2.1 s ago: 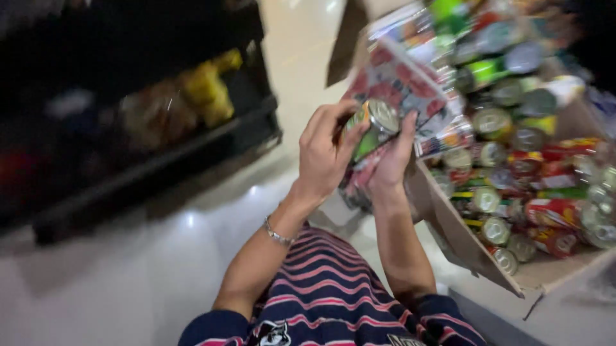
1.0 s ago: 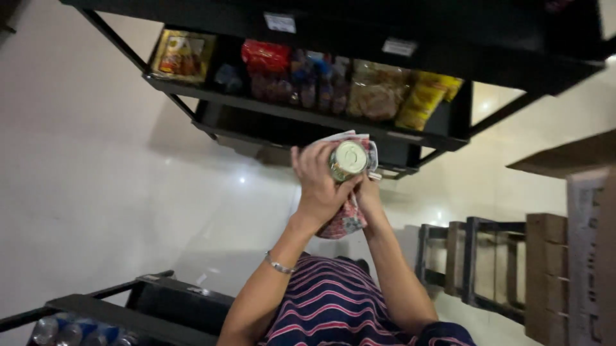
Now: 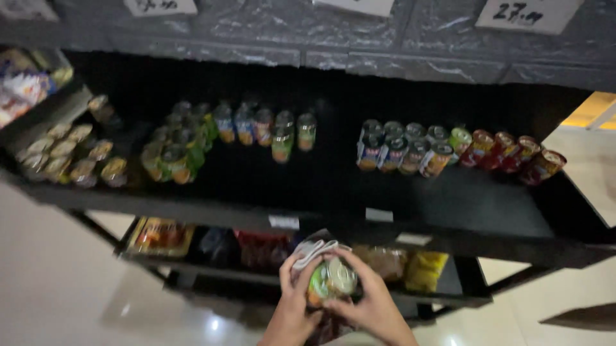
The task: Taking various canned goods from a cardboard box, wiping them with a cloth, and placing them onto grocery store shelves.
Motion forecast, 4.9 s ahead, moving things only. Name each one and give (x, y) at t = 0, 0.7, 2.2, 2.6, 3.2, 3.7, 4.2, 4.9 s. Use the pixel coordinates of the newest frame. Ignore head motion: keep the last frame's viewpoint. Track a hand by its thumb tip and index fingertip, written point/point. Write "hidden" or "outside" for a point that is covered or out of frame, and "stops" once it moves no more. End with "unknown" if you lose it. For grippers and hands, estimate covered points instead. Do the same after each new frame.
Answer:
green-labeled can: (331, 282) (315, 155) hidden (302, 145) stops
floral cloth: (316, 258) (244, 207) (270, 186) (344, 325) outside outside hidden hidden
left hand: (325, 305)/(315, 256) (259, 162)/(251, 159) (267, 151)/(259, 127) (326, 304)/(325, 282) outside outside unknown
right hand: (326, 302)/(338, 248) (314, 173)/(327, 137) (300, 207)/(312, 182) (346, 334)/(368, 314) outside outside unknown

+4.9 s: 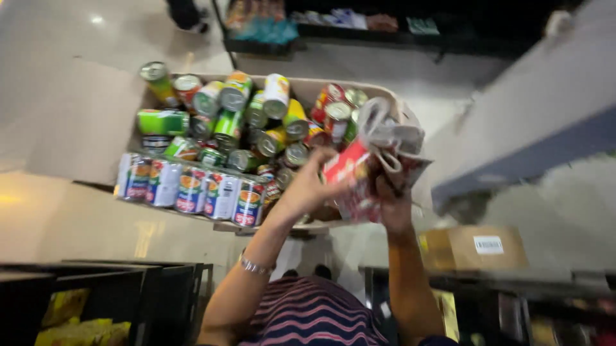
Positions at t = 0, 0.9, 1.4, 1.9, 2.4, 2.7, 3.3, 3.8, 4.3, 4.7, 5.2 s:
floral cloth: (387, 159) (220, 290) outside outside outside outside outside outside outside outside outside
red-labeled can: (346, 165) (228, 323) outside outside outside outside outside outside outside outside hidden
left hand: (351, 182)/(339, 161) outside outside outside outside outside outside outside outside outside unknown
right hand: (393, 177)/(387, 161) (252, 296)/(223, 297) outside outside outside outside outside outside outside outside outside

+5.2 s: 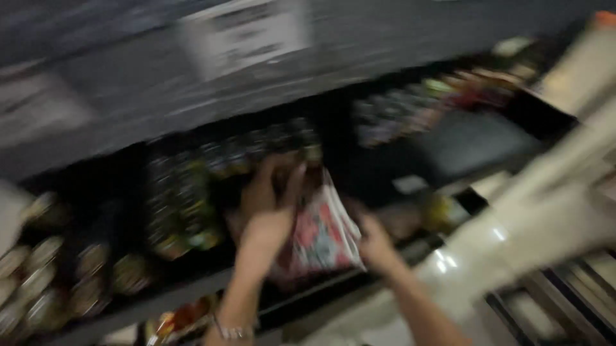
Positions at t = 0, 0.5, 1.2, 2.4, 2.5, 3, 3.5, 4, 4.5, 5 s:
floral cloth: (316, 234) outside outside outside outside outside outside outside outside outside
shrink-wrapped multipack of tuna cans: outside outside outside outside outside outside outside outside outside (556, 213)
left hand: (306, 169)/(294, 166) (611, 322)/(600, 299) outside outside outside outside outside outside outside (584, 243)/(600, 234)
right hand: (344, 232)/(344, 205) outside/(577, 336) outside outside outside outside outside outside outside outside

